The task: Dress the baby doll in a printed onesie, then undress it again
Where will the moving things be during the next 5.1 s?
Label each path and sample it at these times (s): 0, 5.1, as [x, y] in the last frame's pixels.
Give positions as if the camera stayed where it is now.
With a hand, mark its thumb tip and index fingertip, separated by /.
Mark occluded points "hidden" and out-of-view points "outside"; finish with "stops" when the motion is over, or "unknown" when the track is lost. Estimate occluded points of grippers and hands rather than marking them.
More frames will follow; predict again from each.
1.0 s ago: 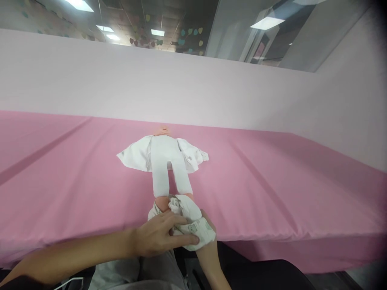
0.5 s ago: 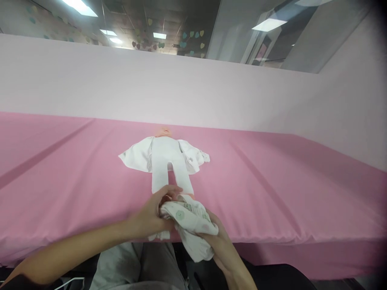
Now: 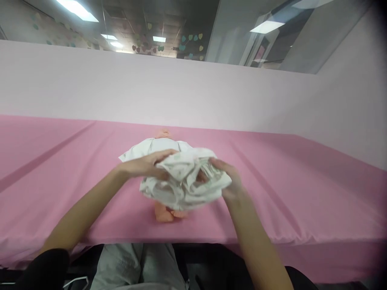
white printed baby pants: [184, 178] outside
left hand: [170, 179]/[183, 157] outside

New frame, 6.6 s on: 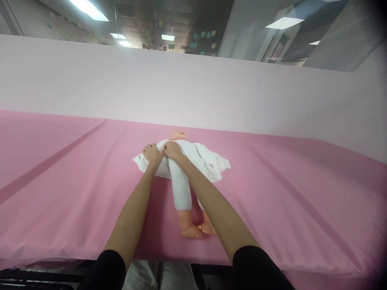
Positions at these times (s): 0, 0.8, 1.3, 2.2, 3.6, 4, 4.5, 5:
white printed baby shirt: [207, 163] [207, 163] [208, 165] [207, 164] [208, 165] [162, 165] stops
left hand: [163, 146]/[156, 146] [154, 151]/[151, 146] [153, 151]/[149, 149] [155, 156]/[149, 148] [154, 156]/[156, 149] [162, 149]/[158, 147] [153, 147]/[150, 145] [143, 145]/[139, 142]
right hand: [167, 148]/[164, 149] [162, 148]/[160, 148] [159, 154]/[154, 150] [166, 149]/[159, 143] [153, 146]/[155, 141] [175, 140]/[173, 136] [206, 160]/[207, 159] [217, 161]/[218, 157]

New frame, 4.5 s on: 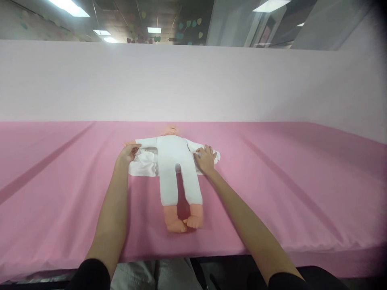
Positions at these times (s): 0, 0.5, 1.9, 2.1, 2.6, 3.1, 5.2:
baby doll with white body: [176, 161] [176, 161] [168, 157] [168, 158] [169, 157] [167, 157] [167, 160]
white printed baby shirt: [150, 163] [150, 163] [203, 160] [206, 161] [209, 162] [193, 162] hidden
left hand: [141, 146]/[138, 144] [130, 145]/[126, 142] [189, 146]/[189, 145] [190, 149]/[191, 148] [192, 148]/[191, 144] [186, 146]/[188, 142] [182, 142]/[184, 138]
right hand: [196, 154]/[197, 153] [206, 153]/[207, 150] [193, 146]/[190, 144] [194, 147]/[191, 144] [196, 148]/[194, 143] [204, 149]/[198, 145] unknown

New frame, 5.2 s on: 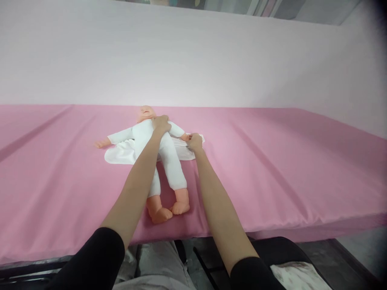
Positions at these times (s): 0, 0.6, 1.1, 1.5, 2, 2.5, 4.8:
baby doll with white body: [151, 147] [150, 148] [150, 147] [151, 147] [152, 145] [152, 144] [92, 134]
white printed baby shirt: hidden [180, 151] [180, 150] [181, 150] [182, 150] hidden [155, 147]
left hand: [166, 127]/[169, 123] [167, 128]/[170, 123] [167, 128]/[170, 123] [168, 128]/[172, 123] [184, 138]/[186, 133] [187, 131]/[187, 125] [84, 117]/[72, 117]

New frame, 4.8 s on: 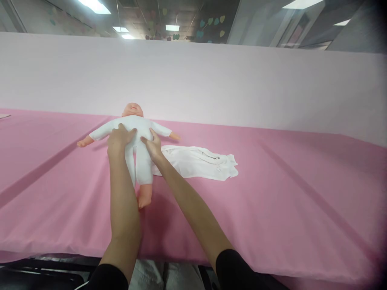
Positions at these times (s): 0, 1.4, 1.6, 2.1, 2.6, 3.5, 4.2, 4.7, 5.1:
baby doll with white body: [134, 143] [126, 149] stops
left hand: [136, 129]/[123, 128] [164, 139]/[161, 141] [167, 145]/[164, 146] [163, 148]/[162, 146] [168, 155]/[171, 149] [173, 143]/[180, 141] [182, 155]/[177, 158] [172, 159]/[178, 156] [179, 153]/[175, 153]
right hand: [142, 137]/[151, 126] [157, 148]/[156, 147] [193, 144]/[190, 141] [211, 150]/[210, 146] [201, 163]/[201, 161] [205, 161]/[205, 160] [210, 155]/[205, 155] [210, 161]/[201, 158] [205, 160]/[201, 161]

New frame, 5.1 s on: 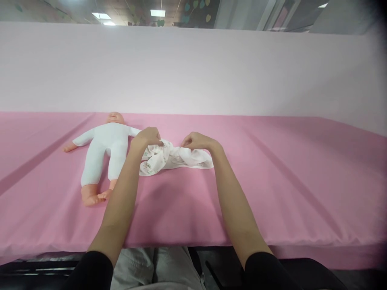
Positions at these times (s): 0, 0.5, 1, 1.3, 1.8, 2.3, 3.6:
white printed baby shirt: [174, 158] [182, 151] [173, 161] [172, 150] [179, 130] [185, 165] [175, 177]
left hand: [161, 146]/[157, 146] [164, 117]/[161, 118] [168, 127]/[174, 124] [167, 116]/[179, 108] [159, 104]/[163, 105] [175, 125]/[172, 123] unknown
right hand: [187, 150]/[183, 151] [203, 109]/[208, 113] [187, 129]/[190, 135] [188, 125]/[191, 128] [204, 108]/[206, 113] [196, 127]/[195, 121] [185, 153]/[185, 148]

